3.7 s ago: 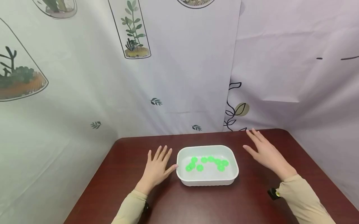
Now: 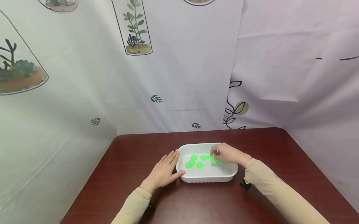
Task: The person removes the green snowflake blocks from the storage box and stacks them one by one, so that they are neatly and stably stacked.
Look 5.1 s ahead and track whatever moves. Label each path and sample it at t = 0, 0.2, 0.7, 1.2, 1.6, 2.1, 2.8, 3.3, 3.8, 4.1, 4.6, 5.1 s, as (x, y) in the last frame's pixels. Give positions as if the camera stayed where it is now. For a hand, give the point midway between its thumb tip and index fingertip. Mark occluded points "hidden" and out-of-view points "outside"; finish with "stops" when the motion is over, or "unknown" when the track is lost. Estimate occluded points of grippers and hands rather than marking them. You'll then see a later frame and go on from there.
green snowflake block: (214, 161) (212, 156) (226, 140) (241, 132) (246, 134) (245, 142) (245, 146) stops
right hand: (211, 159) (211, 155) (226, 140) (242, 130) (247, 134) (247, 141) (247, 146) (248, 147) (247, 145) (247, 135) (230, 131) (218, 141)

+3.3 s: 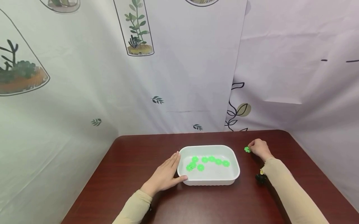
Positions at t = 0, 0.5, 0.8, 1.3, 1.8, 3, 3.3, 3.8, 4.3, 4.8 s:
green snowflake block: (226, 164) (226, 164) (226, 164) (226, 164) (226, 164) (226, 162) (226, 162) (220, 166) (216, 162) (219, 145)
right hand: (251, 150) (249, 148) (249, 138) (232, 133) (220, 144) (226, 161) (226, 163) (220, 168) (214, 161) (219, 145)

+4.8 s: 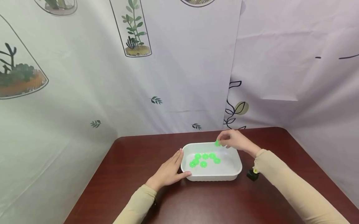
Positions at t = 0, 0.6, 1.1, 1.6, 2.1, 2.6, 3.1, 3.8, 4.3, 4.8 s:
green snowflake block: (218, 143) (231, 126) (244, 129) (247, 138) (246, 144) stops
right hand: (217, 144) (232, 126) (246, 128) (248, 137) (248, 144) (248, 145) (247, 146) (247, 145) (247, 145) (246, 142)

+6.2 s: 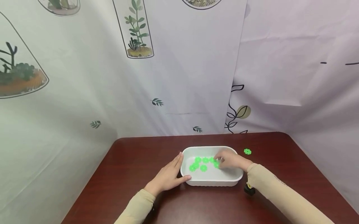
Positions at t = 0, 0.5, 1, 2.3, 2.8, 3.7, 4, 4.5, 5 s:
green snowflake block: (217, 164) (216, 164) (216, 167) (213, 168) (213, 160) (230, 138) (237, 134) (246, 137) (249, 147)
right hand: (216, 165) (214, 167) (212, 168) (211, 171) (213, 160) (230, 138) (238, 133) (248, 136) (251, 146)

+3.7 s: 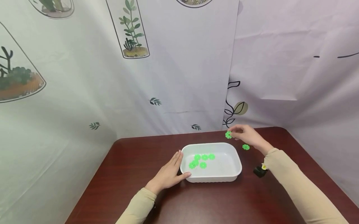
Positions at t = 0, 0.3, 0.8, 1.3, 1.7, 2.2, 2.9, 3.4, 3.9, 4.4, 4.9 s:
green snowflake block: (228, 134) (235, 131) (244, 133) (247, 143) (246, 145) stops
right hand: (228, 134) (235, 129) (245, 132) (249, 142) (248, 144) (248, 146) (246, 149) stops

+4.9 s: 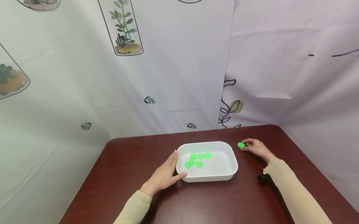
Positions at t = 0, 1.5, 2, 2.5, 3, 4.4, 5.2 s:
green snowflake block: (208, 156) (208, 156) (208, 156) (208, 156) (208, 159) (209, 164) (218, 143)
right hand: (241, 147) (218, 138) (208, 151) (207, 158) (205, 163) (208, 165) (217, 143)

